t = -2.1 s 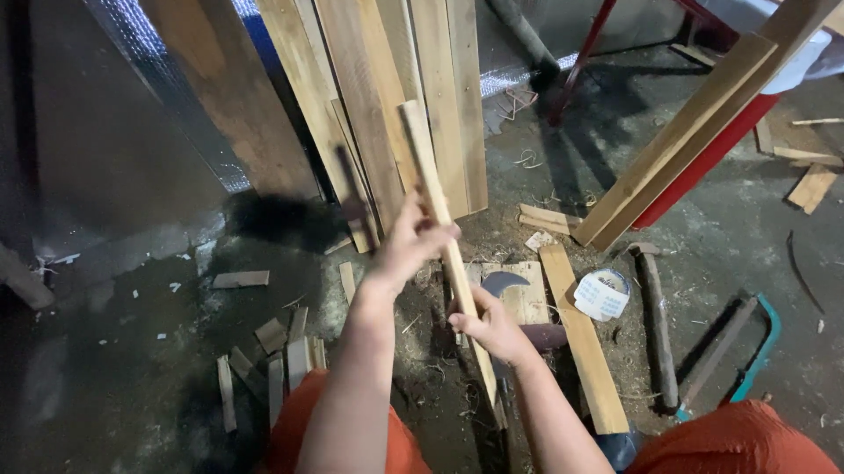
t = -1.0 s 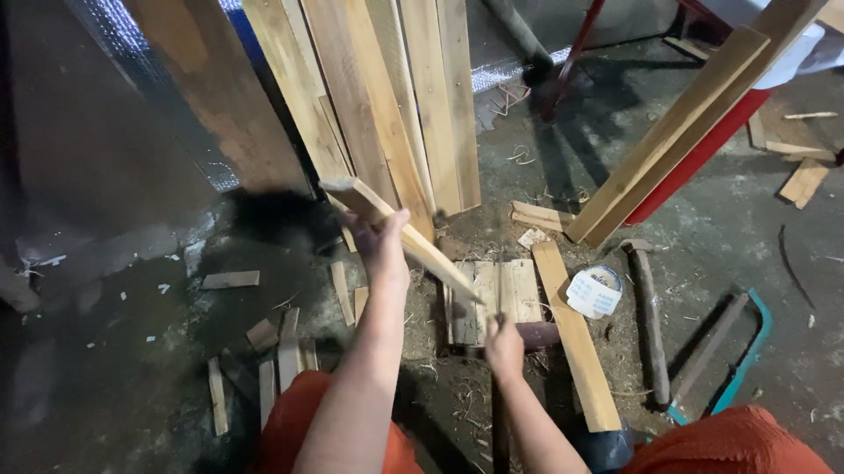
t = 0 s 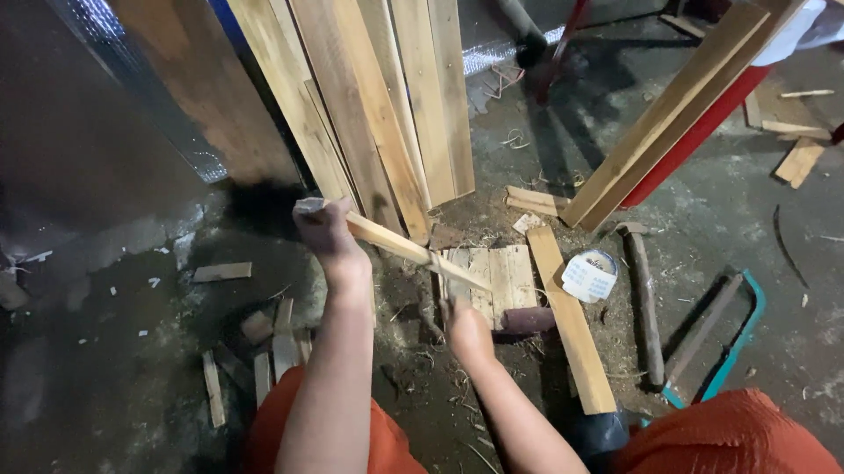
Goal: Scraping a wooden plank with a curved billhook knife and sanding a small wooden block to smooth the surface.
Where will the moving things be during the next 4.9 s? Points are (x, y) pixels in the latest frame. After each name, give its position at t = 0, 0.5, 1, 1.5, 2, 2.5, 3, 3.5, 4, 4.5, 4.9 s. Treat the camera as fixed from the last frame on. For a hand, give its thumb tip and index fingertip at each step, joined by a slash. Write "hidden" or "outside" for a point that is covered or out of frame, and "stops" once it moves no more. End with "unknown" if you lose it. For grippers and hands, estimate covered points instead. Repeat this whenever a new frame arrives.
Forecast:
curved billhook knife: (450, 300) (444, 296) (444, 299) (455, 307) (453, 303) (462, 313) (459, 308) (461, 311) (437, 304) stops
left hand: (342, 195)/(315, 201) (353, 203)/(330, 206) (348, 204)/(327, 212) (352, 201)/(327, 204) (343, 205)/(323, 207) (341, 207)/(320, 212) (332, 202)/(320, 213) (346, 208)/(321, 207) (349, 217)/(327, 205) (355, 218)/(335, 206) (354, 221)/(334, 207)
right hand: (441, 305)/(450, 311) (437, 300)/(445, 306) (444, 305)/(451, 312) (456, 305)/(465, 311) (457, 307)/(464, 313) (470, 319)/(474, 317) (465, 315)/(467, 319) (465, 322)/(465, 321) (447, 313)/(447, 314) (441, 318)/(446, 323) (455, 318)/(451, 318)

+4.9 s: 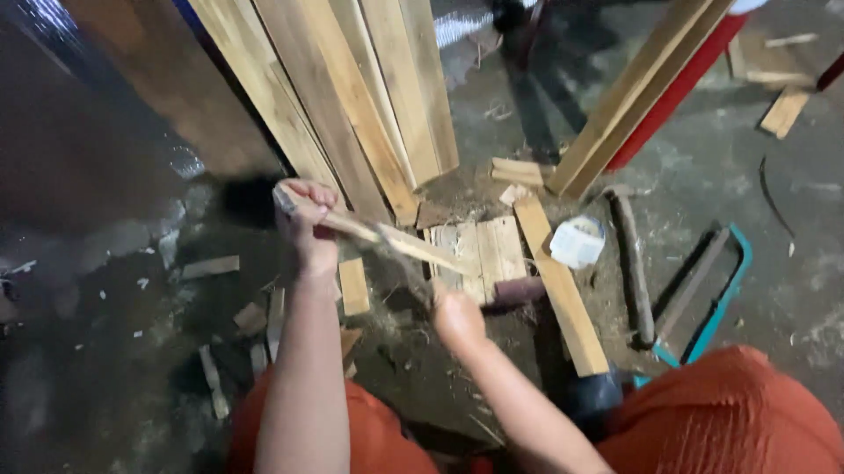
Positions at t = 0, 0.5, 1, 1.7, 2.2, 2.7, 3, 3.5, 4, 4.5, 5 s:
light wooden plank: (377, 234) (376, 237) (373, 239) (371, 233) (367, 235) (360, 240) stops
curved billhook knife: (426, 290) (436, 293) (450, 298) (430, 296) (451, 297) (435, 304) (420, 305) (425, 298) (444, 304) (474, 313) (472, 312)
left hand: (325, 207)/(304, 194) (325, 212)/(301, 196) (324, 217)/(303, 200) (315, 205)/(293, 192) (307, 203)/(289, 194) (276, 202)/(263, 197) (283, 204)/(269, 201) (287, 199)/(270, 196) (283, 205)/(267, 202) (281, 205)/(261, 202) (273, 204)/(257, 199)
right hand: (440, 298)/(436, 298) (440, 303)/(449, 310) (465, 312)/(459, 308) (427, 302)/(428, 308) (450, 308)/(450, 306) (444, 310)/(442, 311) (434, 314)/(428, 308) (435, 313)/(431, 306) (459, 320)/(455, 312) (482, 329)/(478, 328) (475, 327)/(474, 321)

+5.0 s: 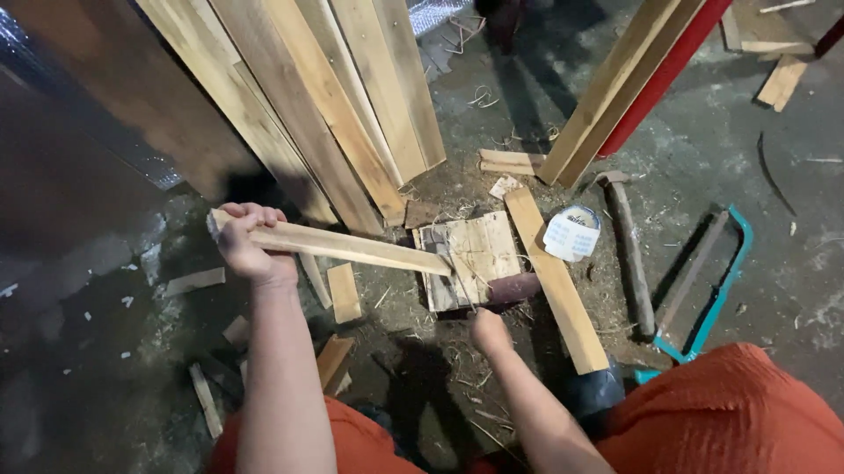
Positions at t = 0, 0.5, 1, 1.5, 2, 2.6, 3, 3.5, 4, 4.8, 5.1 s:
light wooden plank: (343, 246) (340, 246) (341, 246) (344, 237) (345, 241) (341, 245) (337, 241) (252, 242) (291, 234) (324, 234) (320, 231)
curved billhook knife: (472, 308) (447, 302) (446, 301) (432, 295) (423, 302) (467, 309) (434, 297) (452, 297) (473, 322) (482, 327) (473, 347)
left hand: (251, 219)/(234, 215) (249, 219)/(233, 217) (254, 218)/(235, 213) (259, 204)/(241, 199) (264, 209)/(245, 203) (258, 208)/(241, 204) (302, 208)/(309, 214) (136, 233)/(166, 220) (123, 231)/(168, 193) (213, 204)/(267, 180) (216, 195)/(263, 183)
right hand: (476, 324)/(475, 317) (457, 309)/(453, 304) (457, 311)/(456, 308) (441, 307)/(440, 307) (436, 308)/(430, 302) (471, 319)/(476, 328) (443, 314)/(446, 313) (460, 308)/(461, 304) (473, 333)/(478, 334) (489, 318)/(495, 320) (429, 273)/(435, 268)

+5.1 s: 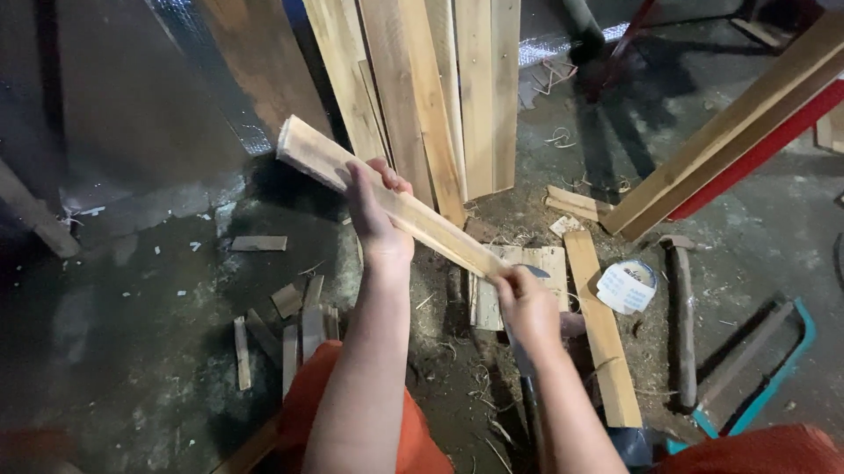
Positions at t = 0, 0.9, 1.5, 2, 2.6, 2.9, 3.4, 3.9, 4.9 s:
light wooden plank: (411, 216) (394, 212) (429, 224) (419, 234) (424, 232) (422, 238) (439, 240) (448, 245) (449, 244)
curved billhook knife: (522, 362) (518, 354) (477, 295) (456, 300) (461, 303) (484, 309) (497, 285) (493, 282) (511, 293)
left hand: (343, 161)/(379, 161) (356, 168)/(374, 171) (404, 165)/(396, 160) (361, 171)/(373, 178) (372, 175)/(387, 189) (363, 183)/(375, 196) (422, 192)/(418, 190) (445, 208)/(438, 200) (456, 208)/(445, 195)
right hand: (496, 281)/(501, 278) (512, 368)/(532, 344) (466, 301)/(470, 300) (459, 308)/(462, 314) (463, 314)/(468, 317) (487, 319)/(487, 327) (468, 279)/(472, 265) (474, 275)/(476, 278) (495, 287)/(492, 289)

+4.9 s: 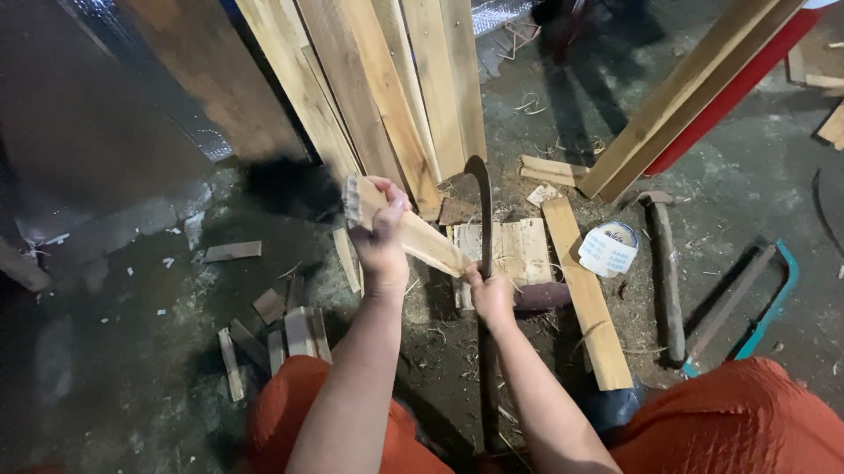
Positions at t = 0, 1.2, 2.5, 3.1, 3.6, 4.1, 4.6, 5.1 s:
light wooden plank: (411, 234) (400, 230) (371, 230) (370, 233) (370, 224) (329, 206) (271, 223) (272, 231)
curved billhook knife: (487, 274) (442, 274) (475, 302) (479, 306) (483, 306) (466, 284) (477, 286) (526, 284)
left hand: (399, 200)/(388, 187) (375, 196)/(360, 189) (317, 196)/(302, 186) (324, 198)/(302, 188) (335, 183)/(329, 178) (329, 184)/(339, 201) (259, 196)/(253, 194) (173, 204)/(190, 208)
right hand: (469, 270)/(468, 273) (439, 284)/(442, 293) (479, 319)/(483, 325) (484, 320)/(486, 330) (481, 317)/(483, 323) (462, 296)/(468, 299) (484, 293)/(482, 300) (513, 279)/(521, 288)

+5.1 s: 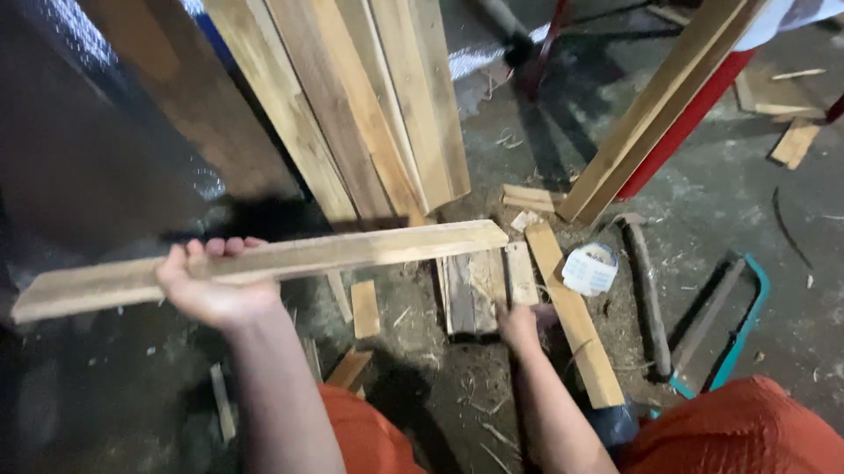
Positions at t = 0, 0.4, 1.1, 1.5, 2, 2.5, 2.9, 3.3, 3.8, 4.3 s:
light wooden plank: (264, 262) (268, 266) (290, 237) (316, 235) (267, 240) (260, 252) (338, 239) (282, 216) (152, 287) (118, 322)
curved billhook knife: (510, 307) (512, 283) (517, 285) (432, 301) (434, 305) (454, 310) (507, 310) (459, 359) (427, 375) (404, 424)
left hand: (169, 239)/(184, 242) (170, 223)/(197, 243) (226, 204)/(246, 193) (287, 210)/(302, 201) (248, 217)/(260, 205) (240, 228)/(252, 215) (320, 212)/(335, 210) (290, 189)/(306, 193) (64, 283)/(80, 253) outside/(13, 314)
right hand: (498, 302)/(506, 312) (496, 263)/(487, 253) (505, 277)/(500, 276) (432, 309)/(431, 305) (431, 314)/(434, 314) (454, 311)/(453, 318) (496, 313)/(500, 318) (465, 378)/(467, 371) (435, 387)/(436, 380) (418, 338)/(422, 368)

